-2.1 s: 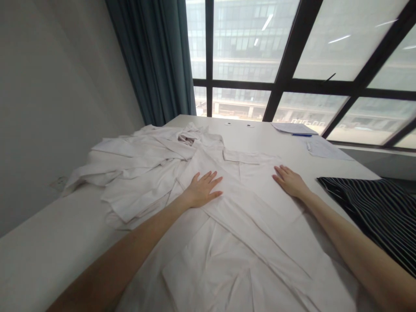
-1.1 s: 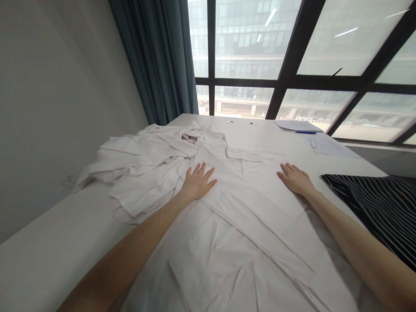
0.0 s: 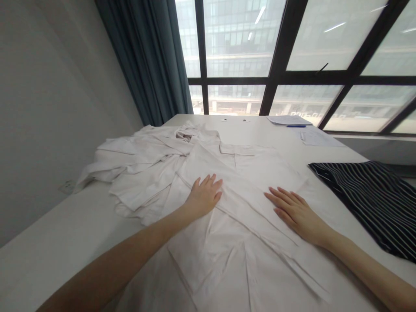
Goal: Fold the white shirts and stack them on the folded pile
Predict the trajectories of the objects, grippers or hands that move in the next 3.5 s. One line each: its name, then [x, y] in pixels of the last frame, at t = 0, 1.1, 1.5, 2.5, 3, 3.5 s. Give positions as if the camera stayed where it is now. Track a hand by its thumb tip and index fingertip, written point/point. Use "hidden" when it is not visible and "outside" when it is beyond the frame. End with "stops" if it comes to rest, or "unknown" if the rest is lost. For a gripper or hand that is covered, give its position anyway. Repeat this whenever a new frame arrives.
white shirt: [235, 227] [235, 227] [235, 226] [239, 202] [248, 242] [247, 242]
left hand: [218, 192]/[220, 180] [191, 177]/[191, 166] [189, 159]/[189, 154] [189, 148]/[185, 137] [163, 222]/[171, 225] [172, 182]/[177, 176]
right hand: [274, 210]/[265, 195] [291, 197]/[284, 188] [292, 173]/[292, 166] unknown

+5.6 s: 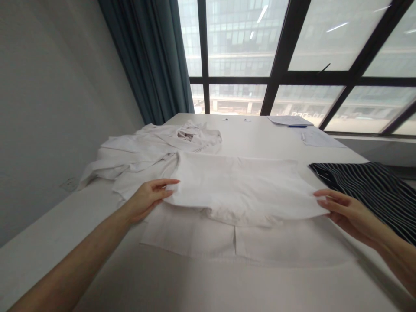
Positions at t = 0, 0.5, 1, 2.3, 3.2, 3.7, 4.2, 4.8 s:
left hand: [175, 193]/[179, 183] [169, 209]/[171, 207] [215, 236]/[220, 211] [176, 189]/[175, 189] [174, 209]/[180, 201] [171, 209]/[170, 205] [217, 255]/[209, 241] [214, 257]/[201, 256]
right hand: [316, 199]/[312, 198] [321, 220]/[322, 228] [273, 235]/[258, 215] [305, 206]/[313, 211] [312, 212]/[315, 209] [315, 223]/[315, 217] [278, 254]/[269, 243] [273, 259]/[279, 265]

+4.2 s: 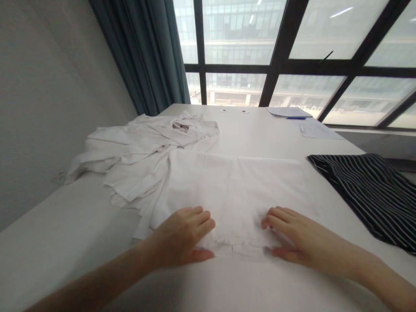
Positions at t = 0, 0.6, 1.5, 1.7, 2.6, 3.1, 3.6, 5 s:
left hand: [214, 248]/[206, 234] [211, 249]/[198, 249] [209, 266]/[225, 221] [206, 228]/[216, 206] [175, 150]/[174, 147] [176, 152]/[178, 146] [179, 157]/[179, 142] [197, 164]/[193, 154]
right hand: [275, 245]/[266, 234] [270, 250]/[276, 256] [266, 262]/[243, 227] [268, 241]/[248, 218] [298, 167]/[299, 161] [297, 165]/[298, 162] [295, 166]/[296, 158] [285, 171]/[282, 162]

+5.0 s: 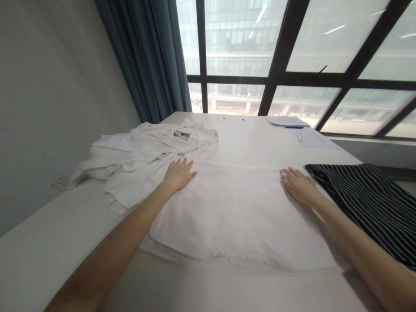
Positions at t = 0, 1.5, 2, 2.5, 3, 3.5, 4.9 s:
left hand: [196, 172]/[193, 161] [196, 172]/[192, 161] [192, 170]/[193, 162] [227, 200]/[224, 180] stops
right hand: [283, 179]/[281, 170] [278, 177]/[278, 168] [284, 174]/[281, 167] [255, 192]/[250, 179] stops

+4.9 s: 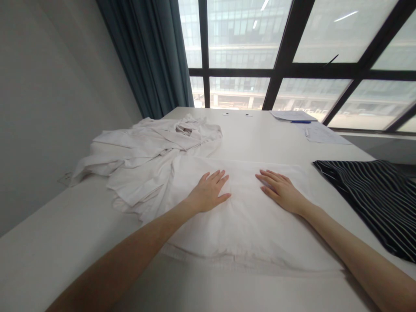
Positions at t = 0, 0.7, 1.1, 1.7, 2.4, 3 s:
left hand: [231, 194]/[229, 177] [188, 163]/[185, 155] [184, 161]/[184, 153] [175, 152]/[178, 148] [176, 154]/[176, 150] [178, 158]/[178, 150]

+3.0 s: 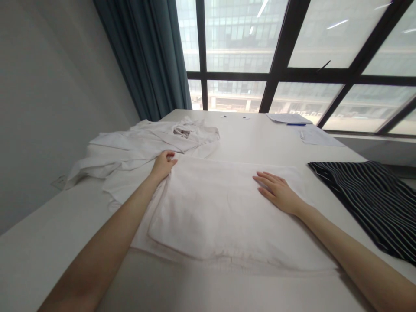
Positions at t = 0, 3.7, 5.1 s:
right hand: [260, 189]/[253, 178] [296, 171]/[296, 164] unknown

